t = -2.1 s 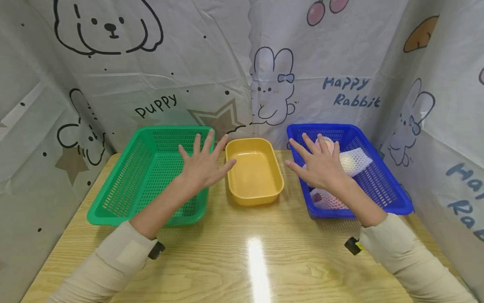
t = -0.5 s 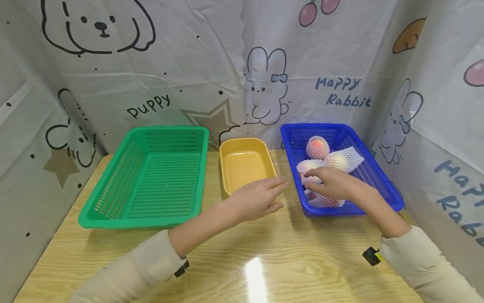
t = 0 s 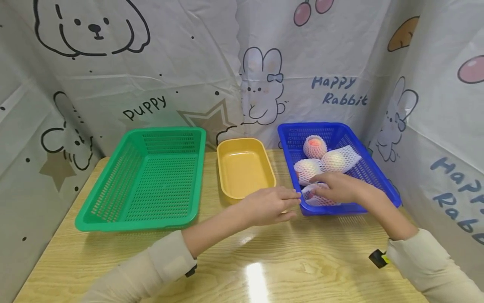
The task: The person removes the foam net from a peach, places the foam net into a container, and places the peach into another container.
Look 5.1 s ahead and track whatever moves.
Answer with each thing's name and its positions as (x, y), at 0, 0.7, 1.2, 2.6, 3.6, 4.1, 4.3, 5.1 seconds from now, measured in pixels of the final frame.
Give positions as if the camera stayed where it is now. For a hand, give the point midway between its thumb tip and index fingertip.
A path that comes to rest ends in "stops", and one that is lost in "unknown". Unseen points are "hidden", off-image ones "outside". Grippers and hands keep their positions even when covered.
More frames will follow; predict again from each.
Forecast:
red-pink peach: (318, 196) (318, 196) (318, 196) (319, 195) (322, 190) (323, 185) (323, 182) (319, 177)
white foam net: (318, 197) (318, 197) (318, 197) (316, 194) (318, 191) (319, 187) (319, 183) (315, 177)
left hand: (291, 206) (301, 213) (304, 212) (304, 209) stops
right hand: (302, 186) (306, 191) (307, 192) (310, 192) (310, 190) (311, 185) (311, 181) (306, 177)

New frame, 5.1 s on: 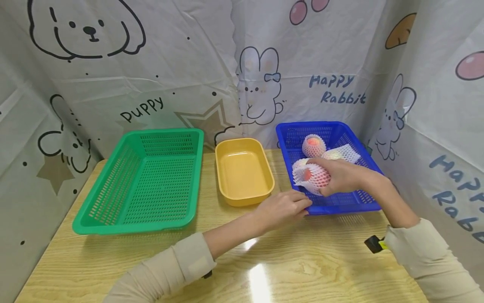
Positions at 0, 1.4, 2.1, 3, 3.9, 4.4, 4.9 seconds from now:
red-pink peach: (317, 177) (287, 177) (263, 194) (245, 215) (243, 225) stops
white foam net: (312, 178) (281, 178) (259, 194) (242, 216) (242, 226) stops
left hand: (301, 206) (254, 187) (238, 195) (224, 215) (227, 223) stops
right hand: (305, 176) (275, 178) (254, 194) (239, 216) (238, 225) stops

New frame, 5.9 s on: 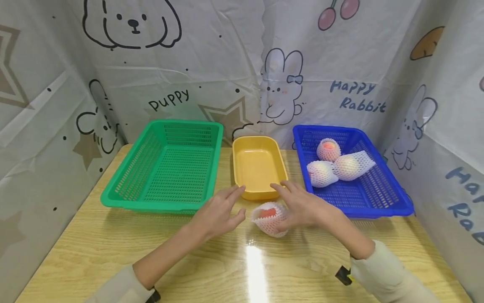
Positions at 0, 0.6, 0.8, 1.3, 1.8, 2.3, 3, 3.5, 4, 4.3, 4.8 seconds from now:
red-pink peach: (272, 219) (271, 220) (270, 220) (268, 220) (266, 219) (266, 218) (265, 214) (263, 205) (260, 195) (255, 189) (247, 184)
white foam net: (271, 220) (270, 221) (270, 221) (267, 220) (265, 219) (265, 218) (262, 214) (260, 206) (258, 196) (256, 191) (254, 182)
left hand: (240, 196) (255, 205) (260, 209) (259, 208) (252, 213) (252, 215) (248, 211) (254, 207) (248, 196) (246, 191) (240, 186)
right hand: (267, 204) (266, 210) (264, 213) (262, 219) (263, 219) (263, 219) (264, 212) (263, 207) (257, 195) (255, 191) (258, 182)

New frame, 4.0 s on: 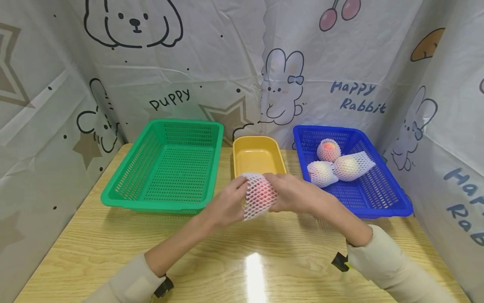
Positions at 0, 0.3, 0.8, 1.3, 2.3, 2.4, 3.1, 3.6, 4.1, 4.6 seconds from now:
red-pink peach: (260, 194) (255, 189) (247, 184) (239, 175) (212, 170) (211, 170) (202, 167) (199, 166) (193, 165) (189, 163)
white foam net: (258, 196) (256, 190) (255, 182) (256, 172) (256, 166) (256, 166) (254, 173) (254, 176) stops
left hand: (248, 195) (246, 191) (240, 185) (236, 176) (208, 172) (206, 171) (199, 168) (194, 167) (189, 167) (184, 164)
right hand: (258, 195) (255, 191) (258, 182) (264, 177) (267, 170) (266, 170) (264, 170) (264, 172) (264, 175) (263, 182)

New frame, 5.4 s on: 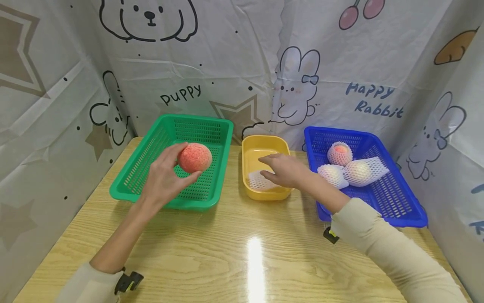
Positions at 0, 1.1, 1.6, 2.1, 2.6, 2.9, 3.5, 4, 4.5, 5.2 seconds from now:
red-pink peach: (195, 158) (194, 158) (193, 159) (192, 160) (189, 163) (191, 170) (190, 178) stops
left hand: (191, 160) (189, 160) (188, 161) (187, 161) (185, 163) (188, 171) (187, 178) stops
right hand: (254, 167) (212, 198) (209, 201) stops

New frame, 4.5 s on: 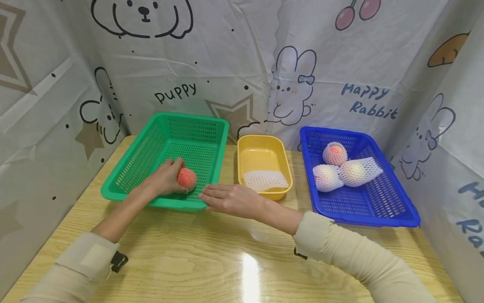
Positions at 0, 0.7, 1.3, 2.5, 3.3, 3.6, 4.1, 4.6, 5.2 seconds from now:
left hand: (184, 179) (184, 179) (185, 175) (194, 164) (206, 160) (216, 161) (235, 165) (255, 174) (275, 187)
right hand: (202, 201) (202, 201) (202, 201) (202, 201) (231, 175) (243, 172) (263, 167) (279, 168) (296, 166)

